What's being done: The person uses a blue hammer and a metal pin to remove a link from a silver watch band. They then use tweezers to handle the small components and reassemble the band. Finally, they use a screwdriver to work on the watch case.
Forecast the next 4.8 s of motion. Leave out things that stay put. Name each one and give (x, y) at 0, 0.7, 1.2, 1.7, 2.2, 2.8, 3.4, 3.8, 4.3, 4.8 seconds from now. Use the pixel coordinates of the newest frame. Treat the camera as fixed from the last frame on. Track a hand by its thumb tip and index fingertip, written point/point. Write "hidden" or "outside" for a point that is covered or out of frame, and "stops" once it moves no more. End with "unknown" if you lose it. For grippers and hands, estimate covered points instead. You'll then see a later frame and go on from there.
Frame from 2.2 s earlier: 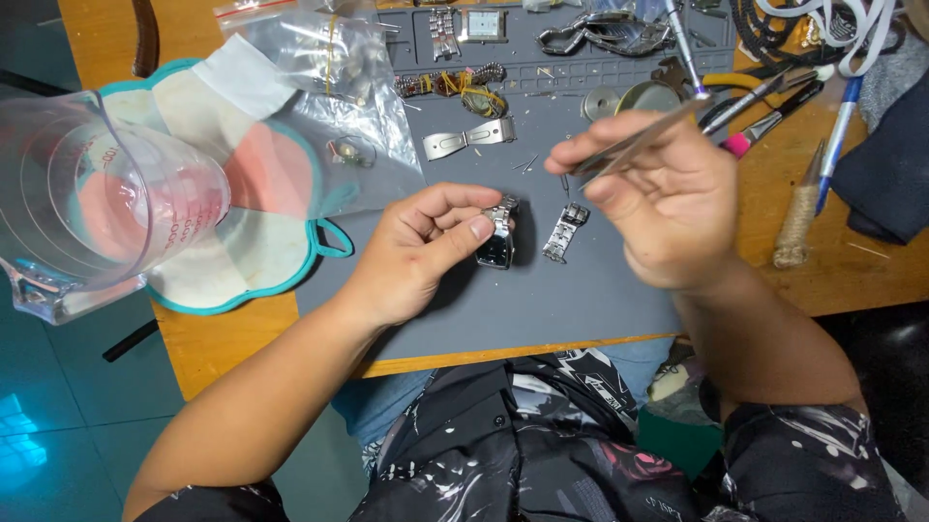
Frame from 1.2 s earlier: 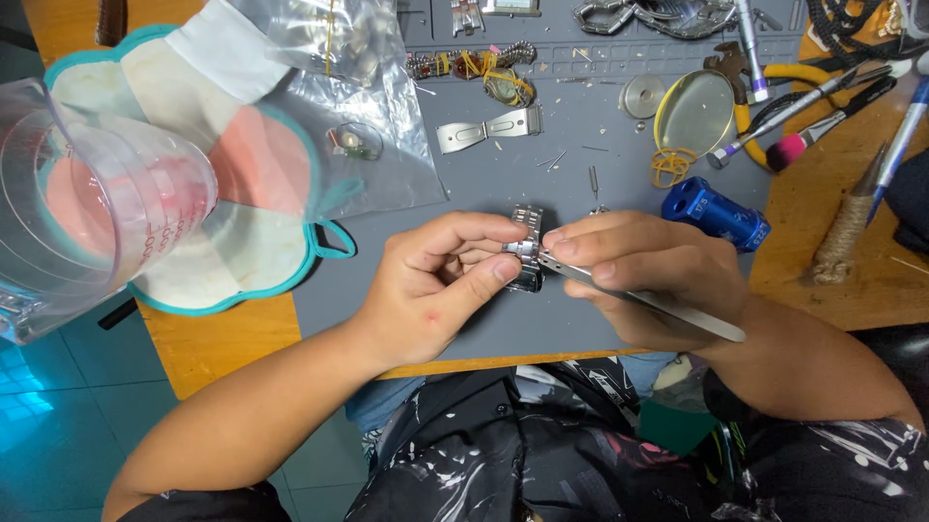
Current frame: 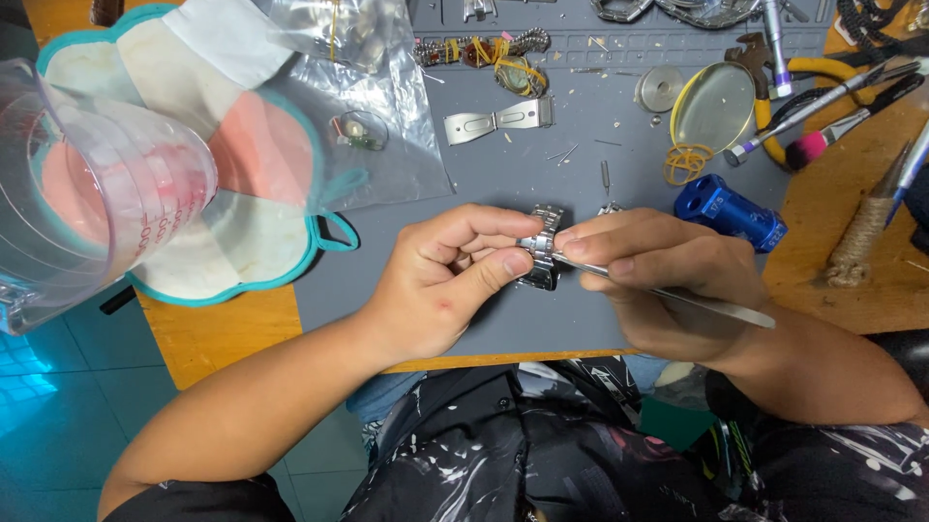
metal tweezers: (662, 291) (678, 286) (726, 190) (660, 173) hidden hidden hidden hidden hidden (659, 247)
silver watch case: (539, 274) (534, 270) (525, 259) (471, 253) (481, 259) (476, 269) (485, 283) (539, 276) hidden hidden
long silver watch band: (544, 231) (538, 225) (525, 214) (527, 216) (533, 224) (598, 250) (664, 202) (622, 260) stops
left hand: (522, 262)/(533, 230) (518, 256)/(530, 224) (512, 247)/(521, 211) (512, 244)/(526, 227) (519, 257)/(541, 233) (483, 229)/(521, 189) (540, 283)/(547, 268) (607, 273)/(597, 274) (601, 290)/(570, 285) (609, 290)/(572, 268)
right hand: (587, 277)/(619, 276) (603, 302)/(636, 269) (638, 185)/(674, 179) (619, 169)/(623, 166) (650, 194)/(644, 220) (591, 250)/(568, 234) (664, 184)/(644, 184) (598, 261)/(578, 239) (647, 229)/(634, 223) (662, 244)/(660, 236)

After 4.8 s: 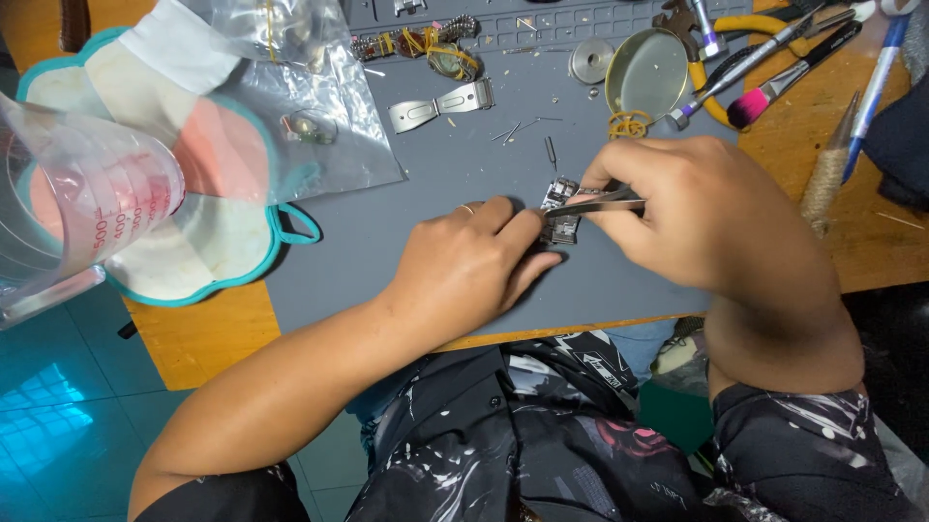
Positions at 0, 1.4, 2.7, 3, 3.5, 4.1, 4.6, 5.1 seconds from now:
metal tweezers: (598, 207) (623, 243) (576, 165) (563, 201) (594, 185) (593, 230) (544, 253) (532, 262)
long silver watch band: (560, 220) (554, 201) (548, 211) (537, 224) (522, 220) (477, 248) (488, 241) (489, 247)
left hand: (557, 255)/(520, 237) (534, 266)/(520, 248) (499, 234)/(513, 210) (511, 243)/(521, 192) (511, 265)/(501, 246) (485, 285)/(459, 275) (491, 256)/(505, 254) (492, 263)/(509, 278)
right hand: (601, 204)/(599, 197) (604, 268)/(602, 250) (577, 185)/(574, 153) (567, 209)/(553, 188) (558, 186)/(552, 172) (537, 252)/(552, 238) (512, 258)/(517, 247) (499, 247)/(514, 254)

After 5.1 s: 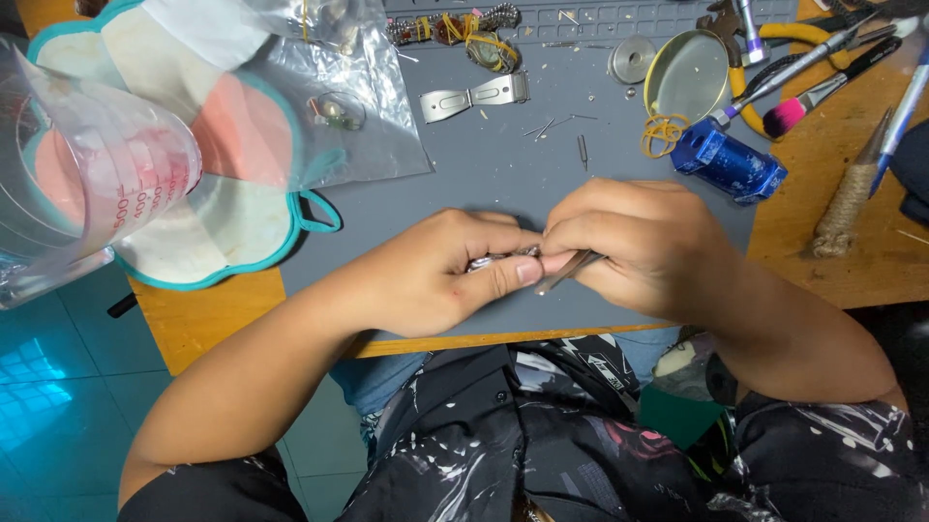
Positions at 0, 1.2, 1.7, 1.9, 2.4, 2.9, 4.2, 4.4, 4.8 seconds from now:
metal tweezers: (570, 268) (501, 205) (485, 167) (478, 157) (609, 129) (608, 216) (802, 180) (829, 174) (826, 165)
silver watch case: (483, 262) (302, 157) hidden hidden hidden hidden (526, 212) (523, 217) hidden
long silver watch band: (528, 251) (472, 165) (463, 148) (453, 133) (462, 113) stops
left hand: (538, 268)/(546, 284) (334, 123)/(368, 110) (441, 185)/(425, 108) (425, 158)/(404, 147) (423, 149)/(395, 134) (407, 141)/(459, 140) (538, 229)/(558, 209) (536, 233)/(555, 213) (548, 226)/(568, 200)
right hand: (538, 251)/(553, 259) (491, 170)/(477, 155) (485, 161)/(462, 129) (473, 156)/(454, 120) (577, 143)/(578, 105) (606, 224)/(605, 206) (703, 221)/(714, 210) (825, 188)/(839, 181) (895, 161)/(902, 131)

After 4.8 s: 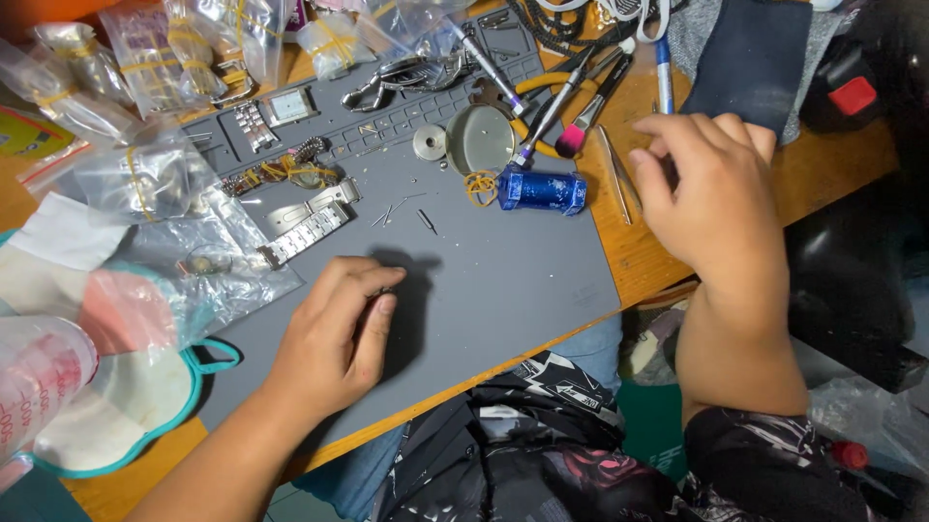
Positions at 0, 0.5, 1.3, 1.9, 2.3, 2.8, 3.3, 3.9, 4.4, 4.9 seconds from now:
silver watch case: hidden hidden hidden (405, 294) (394, 281) stops
silver screwdriver with purple ring: (488, 67) (488, 67) (477, 59) (595, 62) (422, 218) (417, 252) (431, 241) (422, 235) (415, 243) (410, 251)
left hand: (386, 304)/(399, 276) (402, 314)/(423, 288) (403, 329)/(416, 275) (398, 327)/(383, 280) (388, 317)/(353, 257) (389, 310)/(358, 260) (411, 339)/(338, 325) (429, 353)/(400, 312) (419, 339)/(391, 281) (411, 326)/(386, 274)
right hand: (642, 155)/(636, 132) (658, 92)/(641, 71) (496, 95)/(480, 53) (624, 62)/(620, 52) (413, 220)/(442, 180) (407, 260)/(413, 247) (418, 247)/(433, 234) (415, 240)/(436, 228) (408, 251)/(430, 236) (402, 260)/(418, 244)

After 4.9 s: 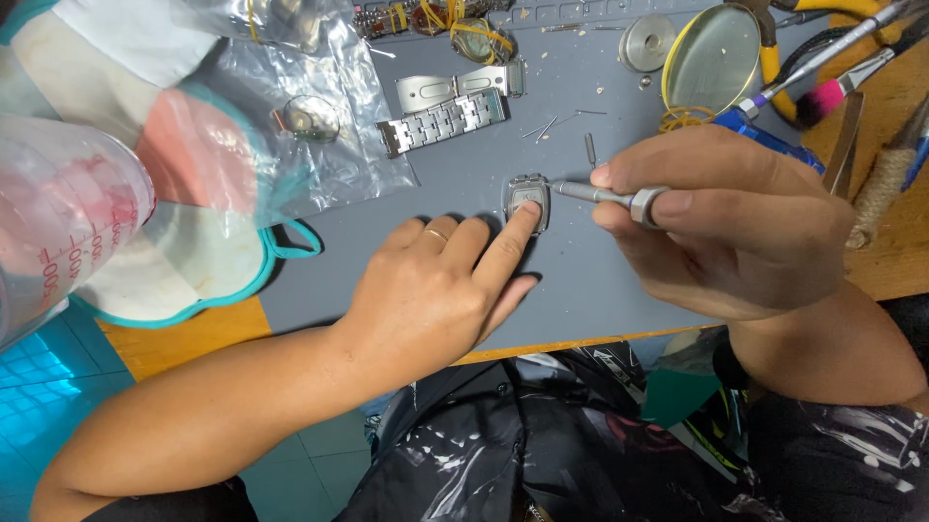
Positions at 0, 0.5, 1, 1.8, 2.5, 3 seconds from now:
left hand: (535, 278)/(530, 206) (534, 351)/(501, 374) (500, 321)/(482, 340) (541, 341)/(499, 324) (553, 335)/(538, 283) (544, 324)/(549, 297)
right hand: (605, 211)/(674, 206) (627, 199)/(702, 199) (616, 207)/(701, 212) (614, 205)/(699, 213) (616, 207)/(691, 211) (606, 212)/(681, 219)

